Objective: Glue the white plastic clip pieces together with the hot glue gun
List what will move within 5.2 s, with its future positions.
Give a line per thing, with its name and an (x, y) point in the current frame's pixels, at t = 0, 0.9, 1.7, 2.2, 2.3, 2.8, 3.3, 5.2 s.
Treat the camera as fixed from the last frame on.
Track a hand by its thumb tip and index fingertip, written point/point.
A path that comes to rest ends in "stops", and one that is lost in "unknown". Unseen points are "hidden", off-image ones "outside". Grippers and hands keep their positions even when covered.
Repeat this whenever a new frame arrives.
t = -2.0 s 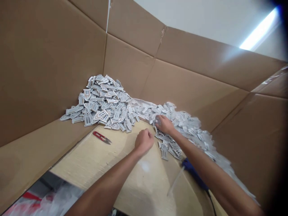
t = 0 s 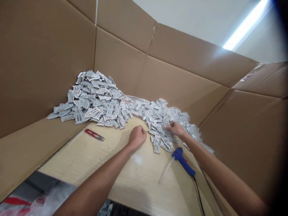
right hand: (163, 126)/(169, 128) (163, 158)/(154, 155) (165, 117)/(165, 119) (171, 122)/(171, 123) (171, 124)/(170, 124) (160, 132)/(157, 128) (163, 122)/(166, 125) (165, 118)/(167, 121)

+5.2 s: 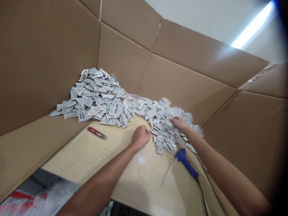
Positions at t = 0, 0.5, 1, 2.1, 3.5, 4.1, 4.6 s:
translucent white backing scrap: hidden hidden hidden hidden (173, 124) (174, 117) hidden
right hand: (168, 118)/(170, 121) (164, 124)/(170, 128) unknown

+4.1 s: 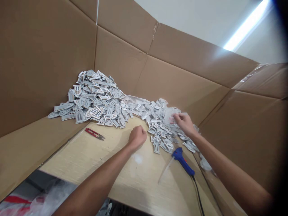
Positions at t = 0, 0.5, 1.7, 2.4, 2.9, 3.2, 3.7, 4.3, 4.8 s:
translucent white backing scrap: hidden hidden hidden (162, 124) (167, 115) hidden hidden hidden hidden
right hand: (173, 115)/(172, 120) (149, 117)/(151, 120) (164, 122)/(165, 125) (162, 123)/(167, 123) (169, 111)/(171, 114) (168, 170)/(157, 169) (147, 119)/(147, 116) (166, 123)/(172, 128) (169, 123)/(172, 127)

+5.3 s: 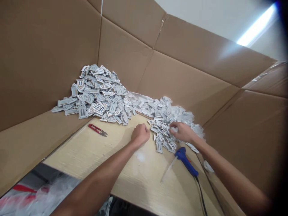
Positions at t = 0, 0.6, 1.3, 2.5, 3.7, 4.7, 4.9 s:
translucent white backing scrap: hidden (170, 130) (176, 115) hidden hidden hidden hidden
left hand: (147, 130)/(147, 132) (147, 130)/(147, 132) (147, 131)/(148, 132) (148, 130)/(148, 132) (148, 131)/(149, 132) (152, 136)/(152, 137) (153, 151)/(150, 145)
right hand: (172, 129)/(171, 128) (174, 130)/(173, 133) (183, 111)/(181, 114) (177, 113)/(180, 117) (170, 116)/(170, 117) (191, 165)/(186, 154) (187, 162)/(185, 152)

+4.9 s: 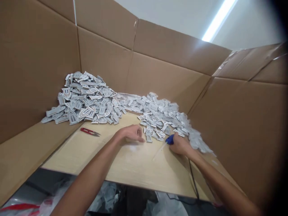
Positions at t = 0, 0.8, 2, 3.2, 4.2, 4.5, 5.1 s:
blue hot glue gun: (171, 140) (150, 131) (157, 127) (157, 129) (157, 131) stops
white shield-shaped clip piece: hidden (141, 138) (146, 131) (147, 131) (143, 124) stops
left hand: (143, 142)/(141, 138) (144, 145)/(143, 141) (150, 126)/(147, 127) (145, 139)/(150, 132) (148, 130)/(148, 123) stops
right hand: (175, 146)/(173, 138) (148, 138)/(148, 136) (148, 130)/(151, 128) (151, 135)/(155, 132) (151, 132)/(151, 137) (152, 131)/(154, 139) (149, 133)/(150, 137)

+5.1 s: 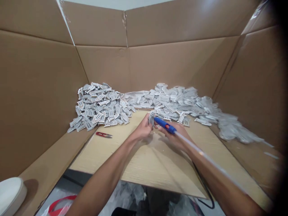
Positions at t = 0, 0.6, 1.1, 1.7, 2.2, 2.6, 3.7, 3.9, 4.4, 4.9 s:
blue hot glue gun: (165, 125) (177, 118) (172, 122) (171, 122) (161, 126) (175, 119) (159, 128) (158, 126) (172, 117) (167, 121)
white shield-shaped clip piece: (152, 119) (150, 119) (154, 121) (153, 122) (151, 122) (129, 107) hidden hidden hidden hidden
white shield-shaped clip piece: hidden hidden hidden hidden hidden hidden (141, 113) (144, 115) (155, 119) (157, 123)
left hand: (158, 123)/(156, 118) (154, 119)/(151, 121) (157, 118)/(154, 121) (155, 119)/(154, 122) (154, 119)/(151, 125) (134, 109)/(132, 110) (143, 117)/(140, 113) (147, 117)/(146, 115) (160, 126)/(159, 119) (161, 131)/(161, 121)
right hand: (158, 127)/(162, 132) (170, 117)/(173, 125) (166, 122)/(171, 132) (164, 123)/(169, 133) (163, 126)/(167, 128) (169, 119)/(174, 125) (158, 138)/(160, 134) (159, 136)/(158, 133) (164, 118)/(164, 121) (162, 121)/(164, 125)

